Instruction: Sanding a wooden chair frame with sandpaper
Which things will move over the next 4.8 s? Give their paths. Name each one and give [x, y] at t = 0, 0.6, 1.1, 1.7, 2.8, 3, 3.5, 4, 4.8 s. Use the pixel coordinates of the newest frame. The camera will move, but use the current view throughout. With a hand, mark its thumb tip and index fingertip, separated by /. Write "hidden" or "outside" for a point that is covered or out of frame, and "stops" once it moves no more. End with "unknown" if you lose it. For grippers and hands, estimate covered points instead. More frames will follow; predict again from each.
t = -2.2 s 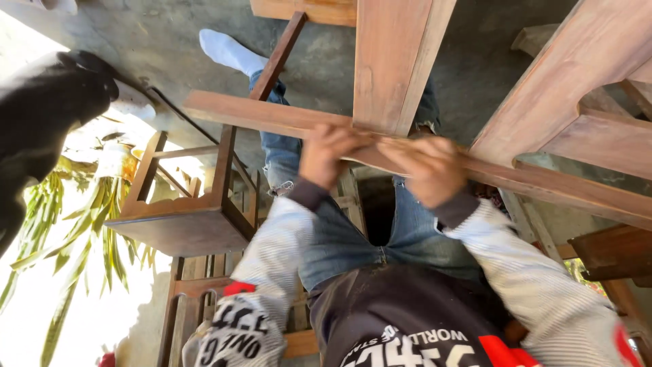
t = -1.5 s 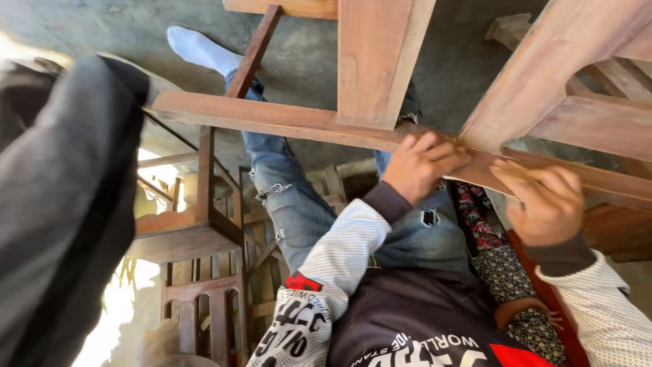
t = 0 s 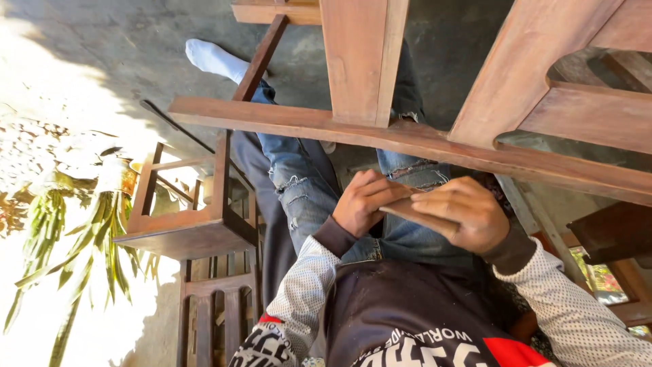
wooden chair with slatted back: [387, 66] [395, 58] [405, 52] [407, 44] [411, 45] [409, 41] [404, 37] [406, 39] [401, 49]
folded brown sandpaper: [416, 212] [403, 143] [400, 141] [403, 141] [403, 136] [416, 135] [402, 139] [398, 144] [406, 130]
left hand: [399, 198]/[412, 190] [245, 96]/[223, 112] [248, 100]/[224, 110] [246, 100]/[224, 107] [247, 97]/[229, 105] stops
right hand: [420, 213]/[412, 206] [421, 161]/[394, 138] [414, 158]/[397, 117] [413, 149]/[399, 118] [392, 141]/[399, 110] [413, 148]/[408, 116] [382, 154]/[402, 117] [373, 162]/[395, 116] [392, 144]/[399, 106]

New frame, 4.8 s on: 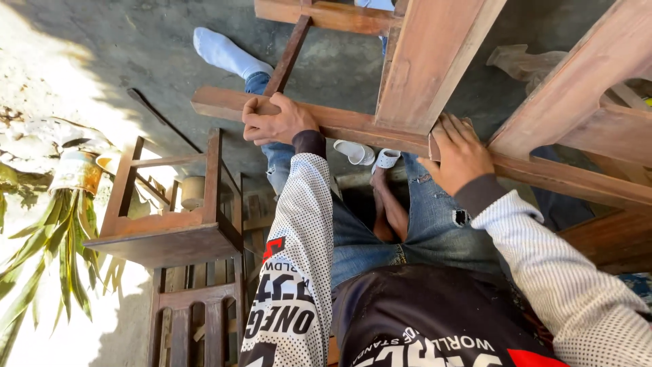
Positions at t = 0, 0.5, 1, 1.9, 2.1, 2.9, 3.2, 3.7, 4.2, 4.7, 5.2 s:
wooden chair with slatted back: [438, 66] [435, 65] [434, 59] [433, 62] [430, 61] [411, 62] [409, 72] [405, 75] [402, 77] [409, 72] [442, 49]
folded brown sandpaper: [437, 143] [455, 193] [460, 169] [435, 149] [442, 148] [452, 153] [446, 160] [460, 168] [510, 185] [509, 175] [445, 157]
left hand: [276, 99]/[257, 102] [271, 101]/[257, 103] [272, 101]/[258, 103] [272, 96]/[259, 98] [271, 98]/[258, 99] [262, 97]/[251, 99] [266, 97]/[254, 99] [264, 100]/[254, 102] [260, 97]/[251, 97] [267, 97]/[256, 99] [255, 93]/[239, 116]
right hand: [421, 156]/[434, 119] [454, 209]/[441, 188] [455, 170]/[448, 142] [415, 153]/[439, 116] [422, 159]/[441, 122] [449, 169]/[440, 142] [451, 168]/[436, 149] [455, 179]/[441, 158] [515, 206]/[500, 181] [522, 182]/[497, 169] [454, 162]/[427, 149]

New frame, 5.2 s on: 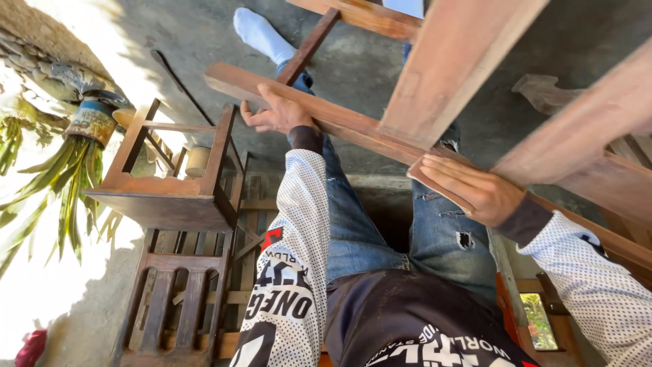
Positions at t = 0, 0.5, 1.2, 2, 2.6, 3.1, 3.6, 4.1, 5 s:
wooden chair with slatted back: [458, 71] [473, 43] [517, 9] [511, 28] [501, 32] [523, 43] [507, 45] [516, 34] [518, 158]
folded brown sandpaper: [436, 181] [344, 145] [267, 89] [317, 120] [340, 124] [345, 118] [315, 107] [349, 118] [360, 210]
left hand: [264, 81]/[246, 100] [213, 67]/[230, 68] [202, 56]/[224, 49] [197, 55]/[227, 54] [192, 54]/[219, 45] [248, 66]/[259, 73] [251, 62]/[263, 73] [246, 56]/[256, 70] [221, 260]/[214, 229]
right hand: [443, 188]/[420, 170] [361, 156]/[335, 135] [268, 108]/[265, 74] [307, 139]/[302, 110] [322, 131]/[331, 103] [323, 127]/[335, 102] [294, 117]/[311, 100] [348, 128]/[350, 115] [334, 235]/[330, 237]

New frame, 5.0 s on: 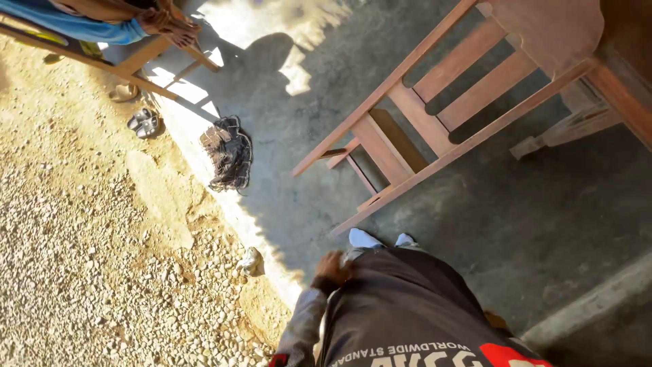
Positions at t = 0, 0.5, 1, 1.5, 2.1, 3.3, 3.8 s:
wooden chair with slatted back: [418, 127] [418, 127] [418, 127] [418, 127] [426, 113] [414, 138] [410, 145]
folded brown sandpaper: [435, 227] [473, 255] [450, 314] [342, 266] [386, 227] [375, 210] [365, 194]
left hand: [351, 261]/[344, 250] outside [430, 295]/[456, 266] [340, 124]/[332, 114] [404, 57]/[393, 66] [419, 59]/[429, 64] [407, 32]/[417, 37]
right hand: [474, 296]/[484, 313] [470, 245]/[475, 252] [455, 331]/[466, 328] [348, 275]/[344, 270] [385, 234]/[379, 226] [363, 203]/[357, 196] [357, 183]/[362, 185]

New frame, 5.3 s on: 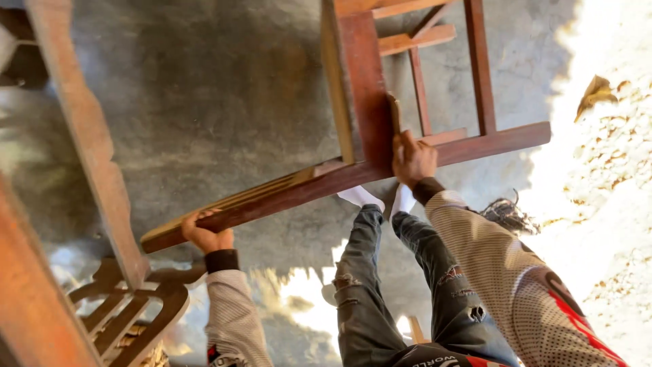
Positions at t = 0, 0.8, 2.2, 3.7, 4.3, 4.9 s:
wooden chair with slatted back: [357, 117] [337, 125] [331, 118] [336, 133] [331, 129] [328, 116]
folded brown sandpaper: [394, 117] [368, 144] [460, 188] [474, 167] [480, 180] [485, 194]
left hand: [196, 209]/[197, 221] [210, 180]/[206, 187] [332, 147]/[320, 150] [252, 164]/[251, 181] [248, 165]/[248, 178] [248, 163]/[248, 171]
right hand: [397, 141]/[402, 144] [367, 160]/[373, 166] [459, 194]/[459, 178] [472, 171]/[466, 164] [458, 186]/[451, 171] [483, 197]/[490, 195]

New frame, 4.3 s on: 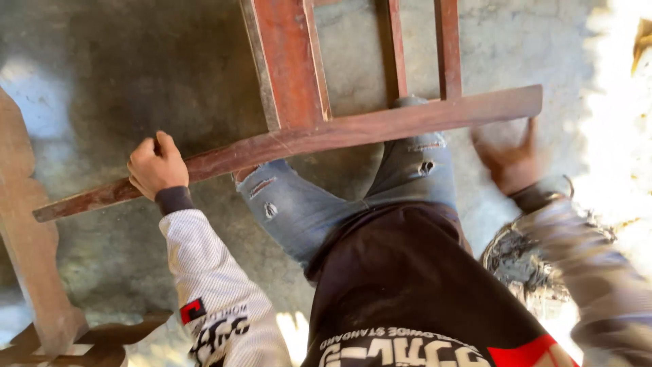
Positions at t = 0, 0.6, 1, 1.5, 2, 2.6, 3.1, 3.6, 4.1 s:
wooden chair with slatted back: [295, 97] [290, 81] [292, 80] [300, 101] [294, 90] [288, 92] [286, 84] [279, 89] [279, 90]
folded brown sandpaper: [525, 131] [549, 115] [275, 181] [282, 173] [304, 166] [352, 167] [390, 156] [403, 148] [399, 139]
right hand: [489, 151]/[474, 126] [546, 124]/[561, 113] [286, 179]/[265, 163] [295, 182]/[272, 154] [317, 179]/[301, 144] [373, 177]/[352, 143] [418, 168]/[401, 136] [433, 163]/[415, 119] [421, 145]/[419, 116]

